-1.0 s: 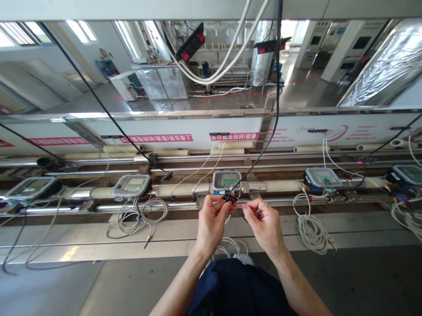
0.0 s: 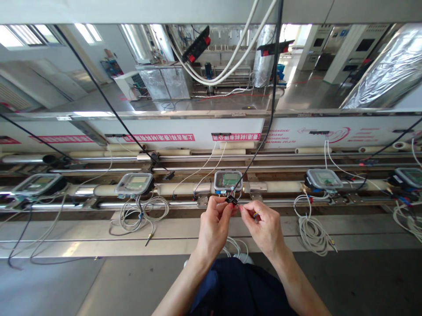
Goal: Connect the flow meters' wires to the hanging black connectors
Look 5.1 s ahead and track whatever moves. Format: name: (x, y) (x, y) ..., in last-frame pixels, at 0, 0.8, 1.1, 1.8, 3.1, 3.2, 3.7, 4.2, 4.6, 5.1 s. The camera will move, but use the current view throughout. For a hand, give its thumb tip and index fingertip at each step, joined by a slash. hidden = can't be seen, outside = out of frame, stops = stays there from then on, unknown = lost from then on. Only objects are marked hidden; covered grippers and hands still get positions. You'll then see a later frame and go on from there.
hanging black connector: (231, 199) (231, 202) (231, 203) (228, 208) (214, 192) (214, 191) (213, 192) (214, 192) (219, 193) (219, 194)
black flow meter wire: (254, 216) (253, 218) (252, 218) (241, 220) (225, 214) (225, 215) (225, 216) stops
left hand: (232, 205)/(226, 204) (232, 210)/(228, 207) (232, 210)/(228, 208) (193, 204)/(197, 196) (214, 196)/(208, 193) (214, 195)/(208, 193) (213, 197)/(207, 196) (214, 198)/(210, 195) (217, 198)/(215, 196) (216, 200)/(215, 196)
right hand: (244, 209)/(243, 216) (243, 212)/(242, 219) (241, 212)/(240, 218) (237, 216)/(235, 219) (223, 210)/(220, 214) (223, 209)/(221, 215) (223, 210)/(220, 215) (225, 204)/(222, 208) stops

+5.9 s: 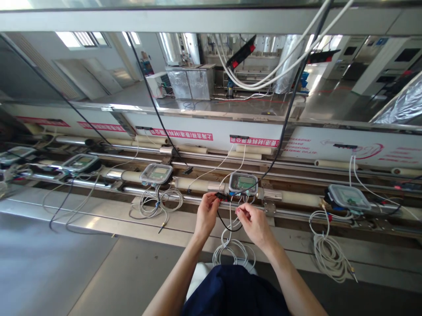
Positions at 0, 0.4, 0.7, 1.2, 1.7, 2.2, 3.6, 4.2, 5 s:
black flow meter wire: (229, 228) (218, 223) stops
black flow meter wire: (158, 197) (158, 197) (158, 197) (156, 199) (153, 201) (154, 203) (165, 220) (165, 214) (149, 210)
left hand: (220, 199)/(216, 196) (207, 203)/(205, 201) (188, 213)/(188, 211) (150, 218)/(154, 215) (147, 215)/(153, 216) (151, 214)/(155, 216) (159, 218)/(165, 218) (163, 215)/(160, 222) (152, 200)/(158, 200)
right hand: (238, 210)/(237, 217) (226, 221)/(227, 228) (210, 223)/(212, 229) (164, 235)/(166, 242) (168, 228)/(168, 235) (159, 227)/(158, 231) (168, 225)/(167, 233) (180, 210)/(184, 222) (152, 199)/(157, 203)

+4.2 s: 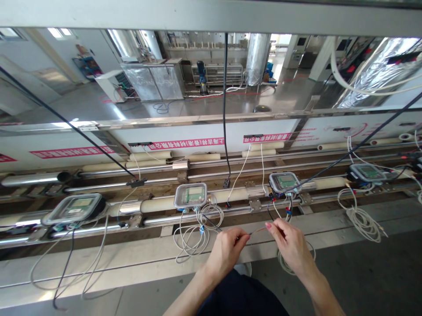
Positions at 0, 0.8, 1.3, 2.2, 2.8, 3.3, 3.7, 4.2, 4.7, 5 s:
hanging black connector: (227, 183) (227, 183) (227, 183) (227, 183) (227, 183) (227, 183) (227, 183) (227, 189) (229, 223) (226, 219)
black flow meter wire: (249, 234) (235, 236) (232, 240) (234, 235) (235, 237) (235, 239) (234, 233) (235, 232) (229, 239) (228, 240)
left hand: (246, 236)/(246, 244) (236, 225)/(235, 222) (232, 220)/(233, 226) (231, 224)/(230, 226) (229, 220)/(230, 215) (234, 220)/(233, 223) (226, 200)/(221, 196) (230, 190)/(227, 189) (223, 222)/(222, 220) (220, 223)/(220, 219)
right hand: (270, 225)/(274, 236) (237, 223)/(237, 226) (238, 225)/(236, 229) (237, 233)/(237, 224) (241, 224)/(242, 229) (238, 225)/(239, 231) (244, 220)/(245, 226) (247, 219)/(246, 224) (236, 227)/(235, 229) (236, 232)/(234, 233)

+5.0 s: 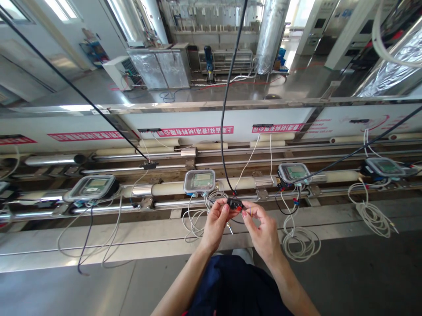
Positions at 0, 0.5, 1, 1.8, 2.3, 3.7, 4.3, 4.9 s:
hanging black connector: (235, 204) (234, 204) (234, 206) (231, 207) (232, 205) (238, 202) (242, 198) (243, 199)
left hand: (230, 206)/(229, 203) (235, 209)/(230, 205) (235, 211)/(229, 208) (240, 215)/(230, 206) (238, 212)/(231, 203) (236, 215)/(231, 201) (231, 202)/(235, 192) (233, 200)/(236, 193)
right hand: (246, 215)/(244, 216) (244, 214)/(242, 217) (244, 214)/(243, 219) (243, 214)/(241, 216) (243, 217)/(244, 222) (252, 214)/(249, 217) (258, 212)/(256, 211) (258, 210)/(257, 212)

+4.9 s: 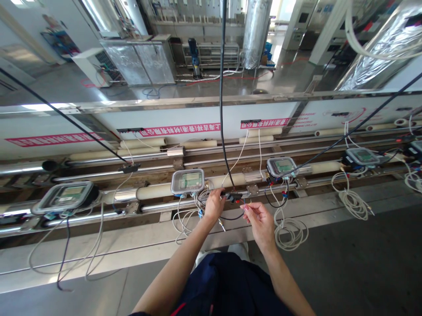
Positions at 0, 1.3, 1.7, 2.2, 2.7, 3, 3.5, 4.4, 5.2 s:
hanging black connector: (233, 197) (222, 180) (222, 180) (222, 180) (224, 181) (224, 181) (225, 182) (227, 184) (219, 188)
black flow meter wire: (233, 219) (227, 210) (227, 211) (227, 211) (227, 211) (227, 201) (228, 203) (228, 201) (231, 198)
left hand: (223, 198)/(226, 191) (222, 183)/(217, 181) (222, 185)/(216, 184) (222, 186)/(217, 186) (224, 188)/(218, 183) (225, 188)/(217, 184) (227, 189)/(218, 187) (224, 195)/(221, 191) (160, 296)/(159, 283)
right hand: (247, 207)/(247, 208) (229, 187)/(227, 190) (228, 187)/(226, 190) (228, 188)/(227, 190) (231, 187)/(228, 191) (231, 190)/(230, 196) (232, 191)/(231, 195) (234, 193)/(232, 196) (216, 241)/(215, 235)

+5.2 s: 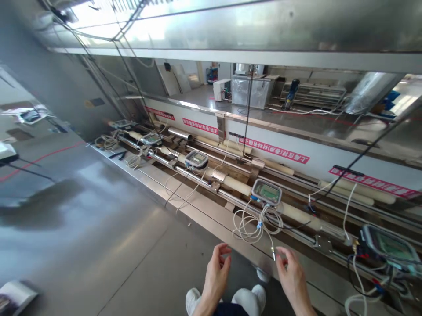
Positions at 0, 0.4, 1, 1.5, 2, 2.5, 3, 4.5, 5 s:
black flow meter wire: (177, 188) (177, 188) (177, 188) (186, 186) (196, 194) (209, 204) (212, 191) (201, 192) (199, 195)
left hand: (228, 258)/(226, 248) (149, 244)/(153, 240) (172, 194)/(178, 193) (182, 172)/(188, 175) unknown
right hand: (278, 256)/(277, 250) (200, 241)/(197, 237) (201, 202)/(197, 201) (170, 179)/(181, 178) unknown

